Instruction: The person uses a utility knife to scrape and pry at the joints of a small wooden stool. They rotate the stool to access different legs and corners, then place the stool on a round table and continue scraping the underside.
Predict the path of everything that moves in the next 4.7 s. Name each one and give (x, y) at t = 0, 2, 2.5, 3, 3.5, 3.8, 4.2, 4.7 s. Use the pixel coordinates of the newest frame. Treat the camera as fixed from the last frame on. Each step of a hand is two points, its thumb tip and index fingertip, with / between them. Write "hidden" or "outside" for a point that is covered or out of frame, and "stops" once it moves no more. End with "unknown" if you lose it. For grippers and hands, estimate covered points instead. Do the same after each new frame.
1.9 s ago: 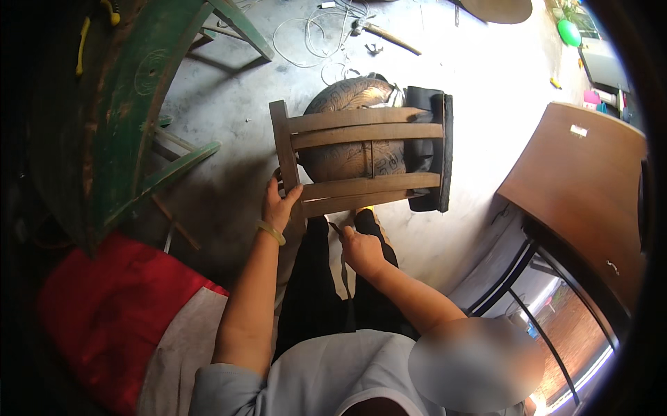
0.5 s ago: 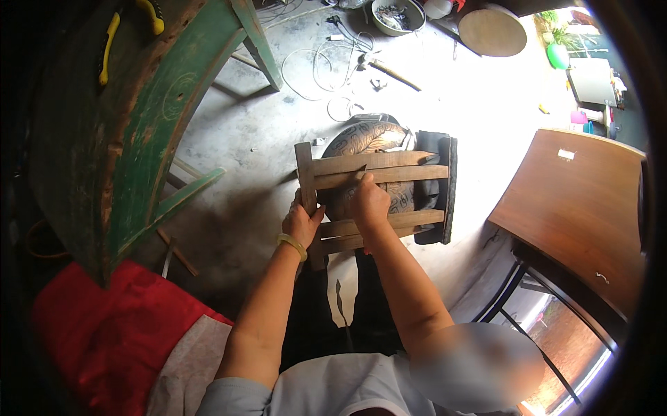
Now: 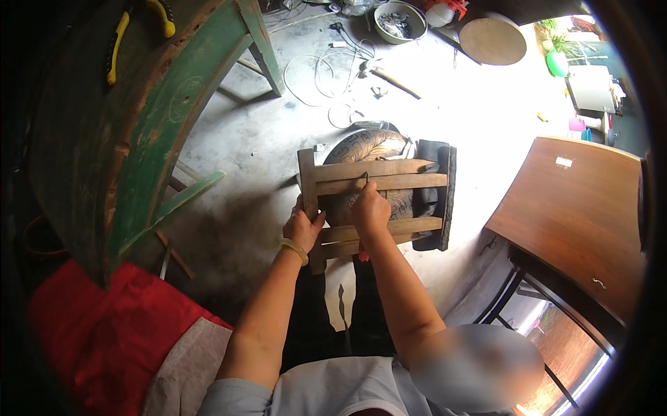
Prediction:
small wooden stool with black seat: (380, 200) (383, 202) (386, 203) (395, 205) (391, 204) (386, 202) (385, 201) (377, 202)
red and black utility knife: (367, 184) (358, 188) (355, 195) (355, 206) (387, 247) (402, 252) (417, 259) (419, 255)
left hand: (323, 216)/(304, 196) (323, 214)/(305, 196) (320, 210)/(309, 193) (306, 211)/(289, 193) (345, 242)/(343, 228) (364, 259)/(364, 240) (381, 259)/(385, 234) (361, 252)/(368, 225)
right hand: (355, 197)/(365, 193) (347, 199)/(361, 195) (334, 198)/(347, 193) (344, 211)/(352, 207) (383, 254)/(390, 243) (396, 261)/(401, 259) (415, 266)/(419, 265) (417, 261)/(422, 260)

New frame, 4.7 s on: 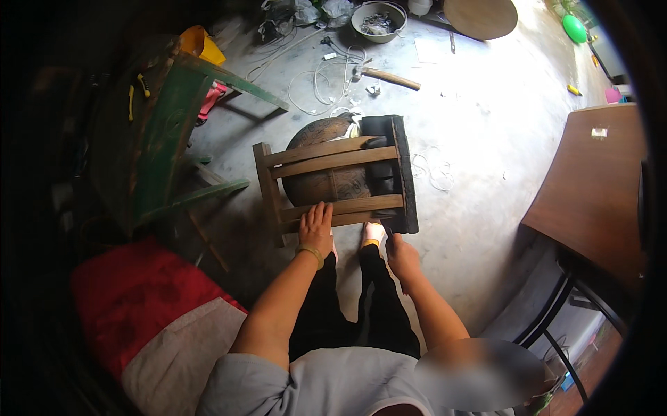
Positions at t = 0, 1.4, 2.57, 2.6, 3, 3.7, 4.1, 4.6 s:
red and black utility knife: (391, 237) (343, 254) (300, 263) (299, 263) (295, 253) (290, 252) stops
left hand: (328, 232)/(330, 205) (283, 251)/(278, 240) (270, 214)/(277, 219) (269, 213)/(276, 219) (265, 212)/(274, 213) (260, 208)/(271, 208) stops
right hand: (388, 243)/(395, 243) (344, 260)/(347, 258) (296, 253)/(296, 264) (295, 253)/(295, 263) (292, 247)/(294, 258) (289, 249)/(291, 257) stops

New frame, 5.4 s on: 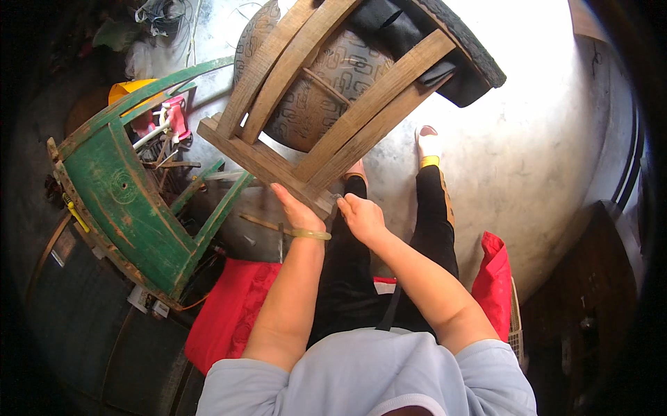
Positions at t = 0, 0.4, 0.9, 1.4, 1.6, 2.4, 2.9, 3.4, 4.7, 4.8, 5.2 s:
red and black utility knife: (345, 204) (355, 212) (358, 210) (372, 172) (369, 167) (370, 179) (368, 179) (365, 178) (363, 174) (366, 179) (365, 180)
right hand: (338, 201)/(349, 208) (336, 200)/(348, 204) (334, 199)/(346, 202) (335, 188)/(341, 182) (330, 187)/(339, 181) (334, 207)/(344, 198) (332, 213)/(344, 204) (329, 213)/(340, 203) (327, 210)/(339, 199) (332, 216)/(343, 205) (328, 213)/(340, 203)

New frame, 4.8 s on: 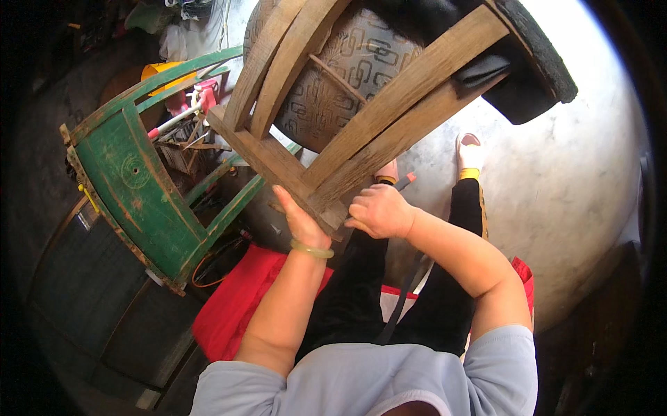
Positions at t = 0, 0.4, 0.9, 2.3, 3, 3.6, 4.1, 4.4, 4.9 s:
small wooden stool with black seat: (369, 85) (370, 86) (372, 87) (377, 88) (370, 70) (330, 57) (317, 65) (317, 65) (342, 49)
red and black utility knife: (393, 189) (392, 190) (395, 195) (395, 189) (415, 226) (463, 207) (436, 180) (481, 154) (528, 219)
left hand: (272, 188)/(305, 165) (272, 186)/(304, 164) (272, 186)/(303, 164) (273, 186)/(305, 164) (281, 186)/(289, 177) (363, 216)/(350, 187) (339, 217)/(343, 198) (362, 200)/(367, 177) (479, 69)/(429, 42)
right hand: (349, 227)/(363, 215) (344, 222)/(359, 213) (349, 223)/(363, 214) (349, 210)/(364, 202) (399, 225)/(408, 219) (459, 218)/(464, 193) (415, 181)/(424, 170) (464, 158)/(474, 151) (513, 200)/(512, 192)

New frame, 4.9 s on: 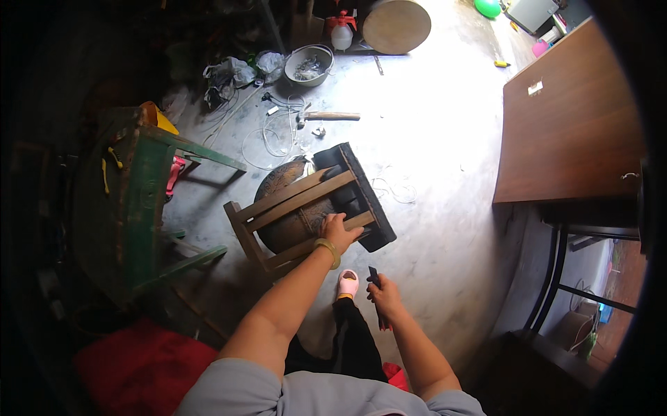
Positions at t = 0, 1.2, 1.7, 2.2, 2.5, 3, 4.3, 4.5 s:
small wooden stool with black seat: (313, 210) (313, 220) (257, 262) (209, 312) (223, 305) (244, 282) (248, 288) (248, 288)
red and black utility knife: (378, 293) (396, 303) (380, 305) (346, 328) (329, 335) (300, 327) (282, 300) (283, 299)
left hand: (361, 230)/(345, 217) (370, 224)/(358, 217) (245, 286)/(244, 270) (205, 337)/(206, 326) (221, 328)/(221, 318) (238, 305)/(238, 295) (260, 285)/(245, 274) (259, 286)/(242, 275)
right hand: (370, 285)/(370, 283) (387, 295)/(386, 292) (367, 301)/(365, 298) (335, 323)/(334, 319) (313, 329)/(317, 325) (289, 322)/(292, 321) (275, 302)/(277, 302) (277, 300)/(279, 302)

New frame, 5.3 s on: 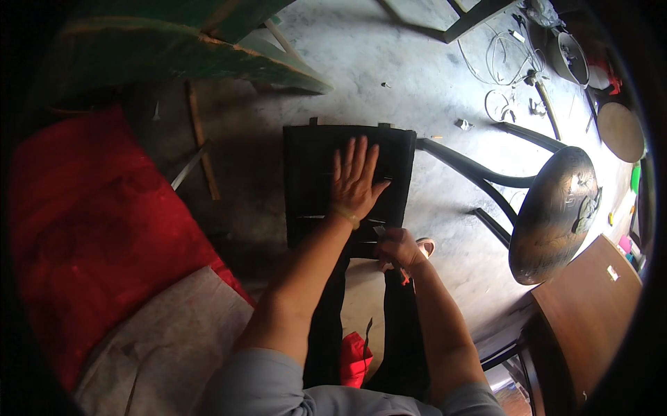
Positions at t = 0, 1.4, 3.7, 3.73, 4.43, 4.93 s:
red and black utility knife: (392, 252) (394, 251) hidden hidden (545, 403) (573, 383)
left hand: (377, 179)/(365, 142) (267, 212)/(245, 200) unknown

